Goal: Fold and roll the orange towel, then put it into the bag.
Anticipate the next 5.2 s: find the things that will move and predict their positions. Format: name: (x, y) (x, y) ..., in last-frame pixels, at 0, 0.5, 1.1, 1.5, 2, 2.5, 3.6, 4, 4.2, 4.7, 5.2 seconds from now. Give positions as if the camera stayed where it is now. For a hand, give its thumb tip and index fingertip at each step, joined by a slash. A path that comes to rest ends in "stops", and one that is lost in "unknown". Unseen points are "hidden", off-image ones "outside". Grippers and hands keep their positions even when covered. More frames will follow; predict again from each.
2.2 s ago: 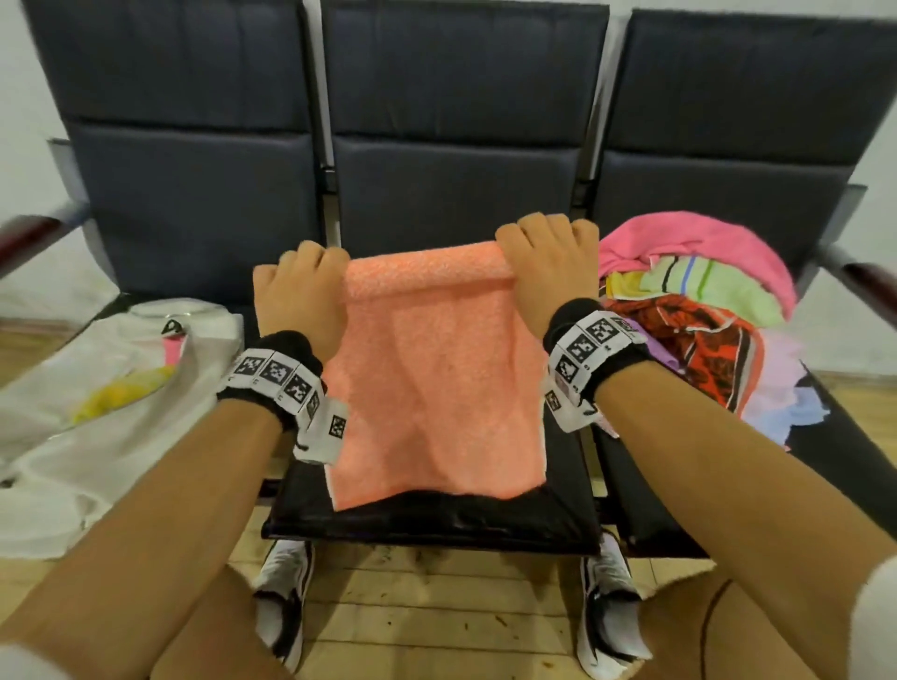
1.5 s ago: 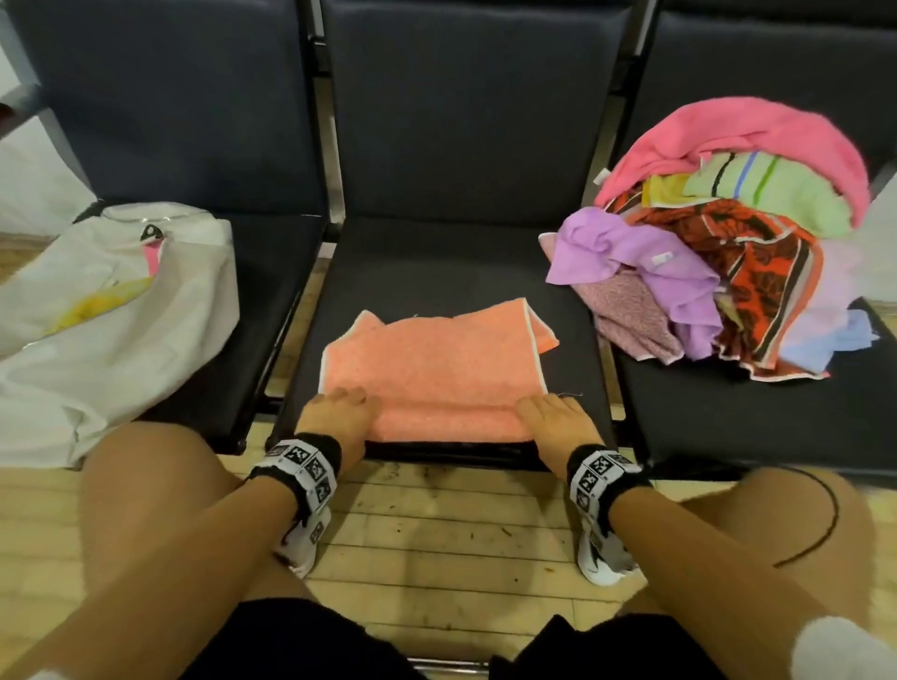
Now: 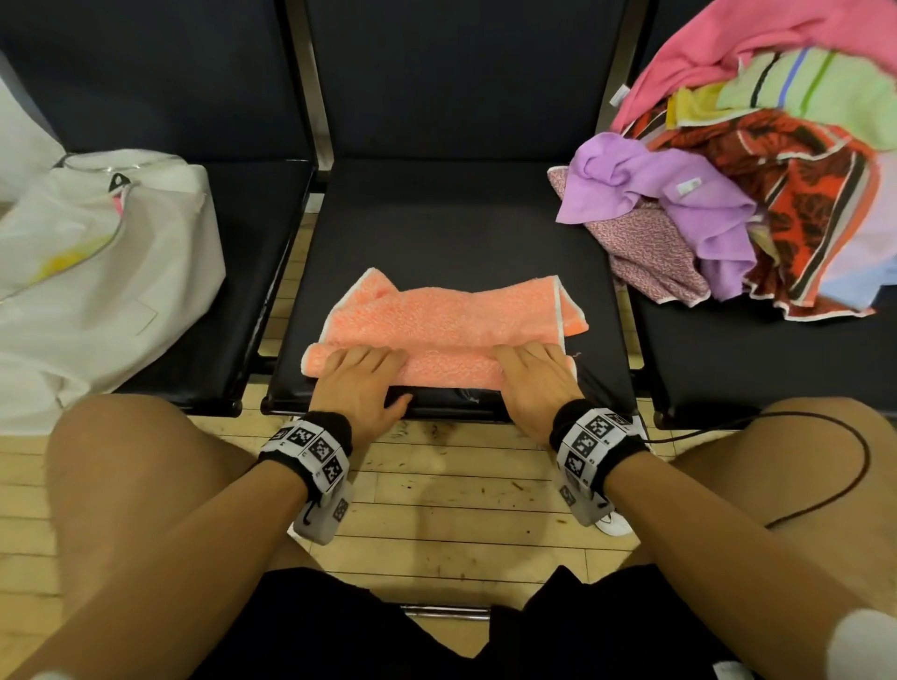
orange towel: (443, 341) (446, 347) (451, 360) (452, 360) (456, 371) (458, 374) (449, 345) (433, 197) (440, 222) (453, 368) (452, 369)
left hand: (403, 398)/(398, 368) (402, 383)/(398, 372) (408, 374)/(403, 378) (405, 396)/(409, 362) (412, 377)/(402, 379) (408, 386)/(406, 374) (345, 357)/(362, 327) (301, 222)/(306, 191) (307, 253)/(320, 215) (353, 395)/(366, 361) (394, 399)/(408, 363)
right hand: (517, 375)/(492, 347) (495, 400)/(494, 380) (506, 382)/(498, 376) (503, 387)/(497, 365) (507, 385)/(504, 380) (510, 386)/(511, 367) (556, 363)/(537, 334) (577, 202)/(554, 153) (573, 236)/(553, 192) (555, 388)/(526, 353) (520, 396)/(503, 366)

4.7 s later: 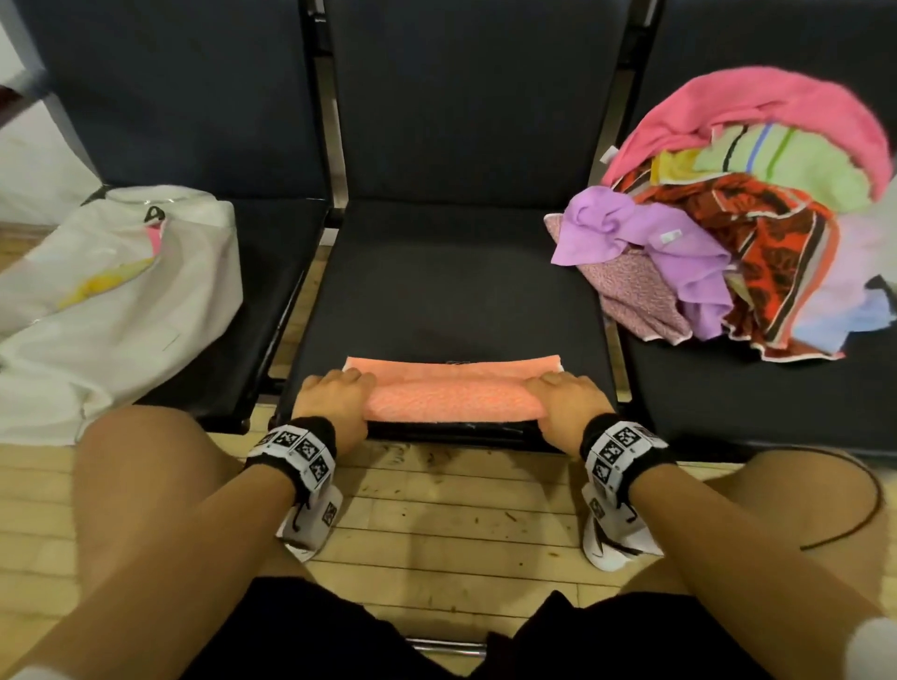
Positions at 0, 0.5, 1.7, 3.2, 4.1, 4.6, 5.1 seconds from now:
orange towel: (453, 394) (451, 395) (454, 399) (139, 211) (57, 303) (123, 317) (173, 258)
white bag: (118, 306) (118, 306) (118, 306) (118, 306) (118, 306) (130, 327) (118, 322)
left hand: (357, 416)/(371, 384) (396, 421)/(410, 388) (420, 425)/(409, 376) (116, 241)/(84, 232) (55, 308)/(51, 331) (99, 321)/(84, 335) (150, 282)/(175, 280)
right hand: (548, 415)/(521, 382) (515, 422)/(499, 393) (488, 423)/(505, 383) (160, 186)/(204, 172) (65, 288)/(68, 297) (165, 328)/(160, 311) (189, 300)/(177, 293)

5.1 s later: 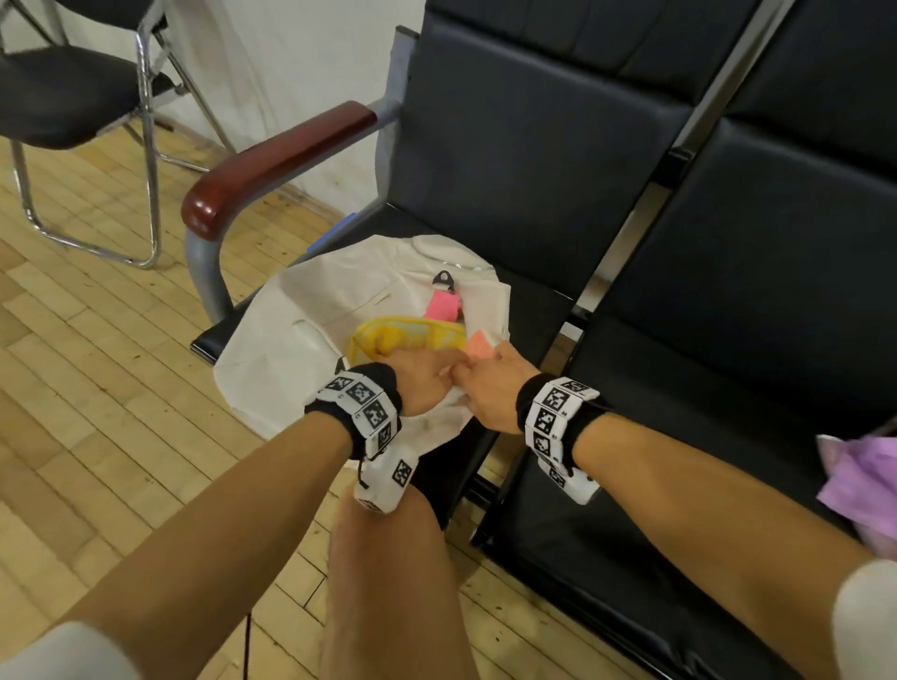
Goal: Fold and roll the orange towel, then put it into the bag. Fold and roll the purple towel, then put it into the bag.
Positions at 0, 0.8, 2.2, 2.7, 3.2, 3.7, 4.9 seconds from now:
purple towel: (863, 484) (863, 484) (863, 484) (877, 526) (753, 443) (674, 418) (704, 408)
white bag: (362, 344) (373, 340) (366, 320) stops
left hand: (456, 372)/(462, 365) (504, 359)/(486, 352) outside/(893, 461) outside outside (844, 336)/(839, 343) (716, 344)/(745, 351)
right hand: (469, 394)/(455, 376) (547, 389)/(525, 359) outside outside outside outside outside

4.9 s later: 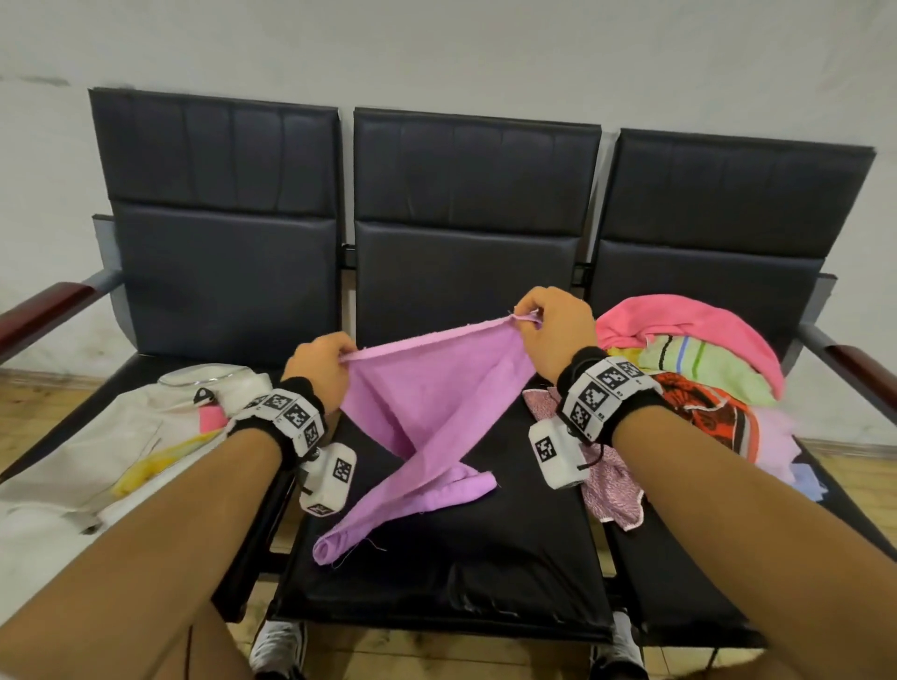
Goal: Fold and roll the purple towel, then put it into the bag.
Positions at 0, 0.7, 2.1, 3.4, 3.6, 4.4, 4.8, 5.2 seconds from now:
purple towel: (432, 407) (438, 396) (441, 472) (441, 510) stops
left hand: (339, 362)/(359, 359) (337, 296)/(356, 292) (358, 518)/(351, 528) (376, 578)/(384, 554) (408, 598)/(407, 576) (375, 584)/(388, 566) (393, 590)/(394, 568) (384, 578)/(387, 567)
right hand: (525, 319)/(516, 319) (533, 324)/(530, 317) (534, 530)/(522, 529) (519, 585)/(513, 568) (492, 600)/(493, 578) (529, 611)/(510, 597) (513, 599)/(501, 578) (524, 588)/(508, 565)

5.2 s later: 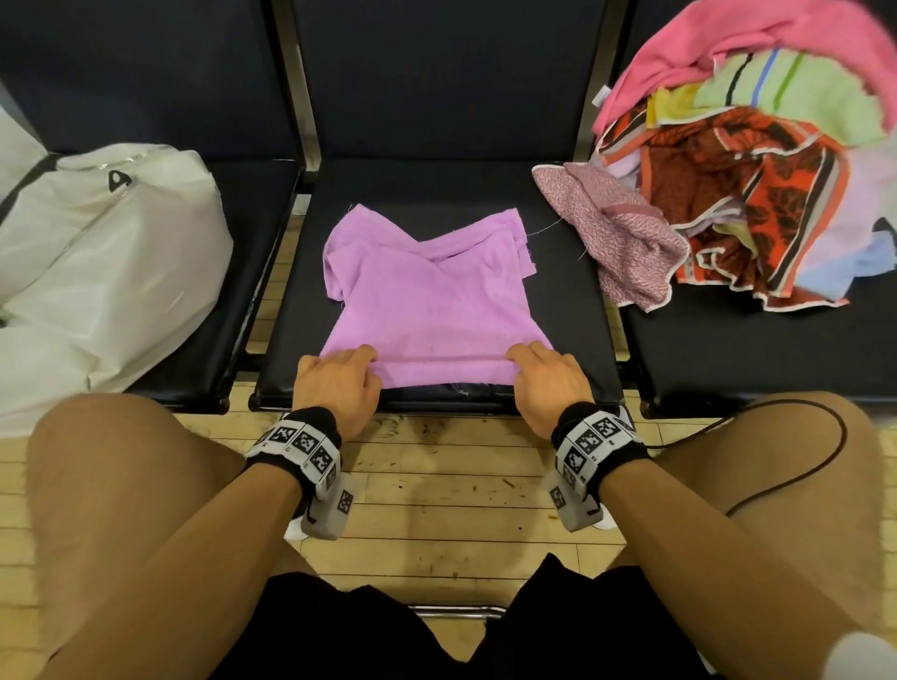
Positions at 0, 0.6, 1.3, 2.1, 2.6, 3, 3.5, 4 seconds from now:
right hand: (525, 371)/(508, 352) (510, 390)/(503, 370) (524, 373)/(512, 363) (516, 372)/(501, 357) (506, 386)/(498, 370) (516, 377)/(502, 359) (514, 386)/(502, 372) (517, 378)/(503, 364)

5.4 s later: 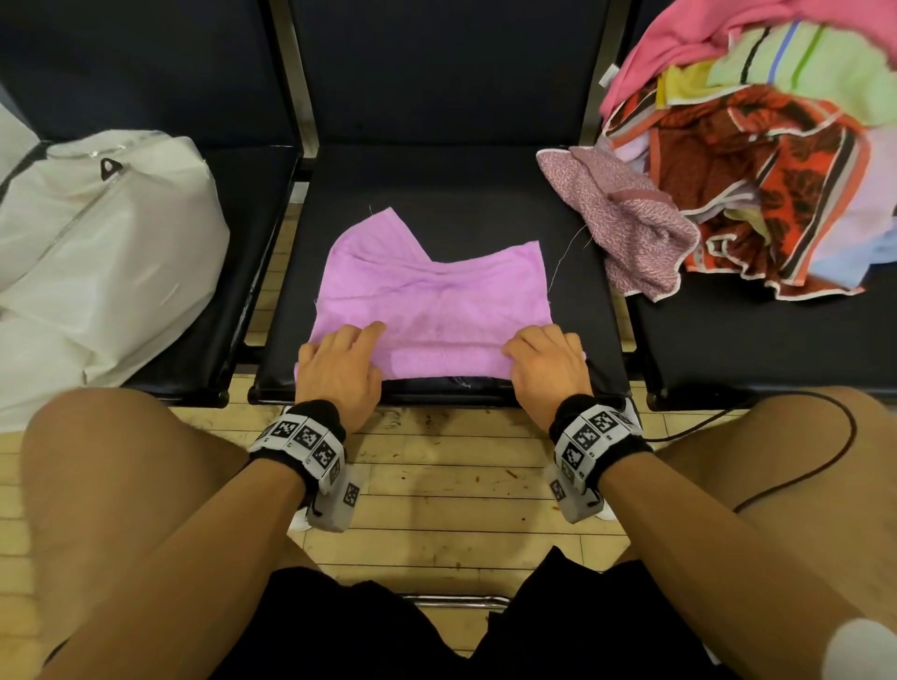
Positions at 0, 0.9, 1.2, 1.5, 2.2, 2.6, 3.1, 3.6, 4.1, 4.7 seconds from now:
purple towel: (432, 311) (431, 320) (431, 318) (431, 315) (434, 329) (437, 333) (438, 339) (439, 346) (442, 351) (448, 374)
left hand: (367, 367)/(378, 329) (377, 358)/(378, 345) (381, 353)/(377, 357) (380, 366)/(380, 346) (387, 365)/(390, 355) (390, 361)/(388, 347) (381, 371)/(387, 357) (390, 358)/(387, 341) (390, 368)/(389, 359) (393, 366)/(387, 340)
right hand: (529, 375)/(513, 364) (520, 361)/(511, 350) (514, 369)/(506, 361) (512, 365)/(503, 348) (512, 380)/(501, 363) (502, 366)/(498, 351) (514, 368)/(506, 356) (513, 360)/(510, 355) (516, 371)/(507, 362) (519, 355)/(512, 349)

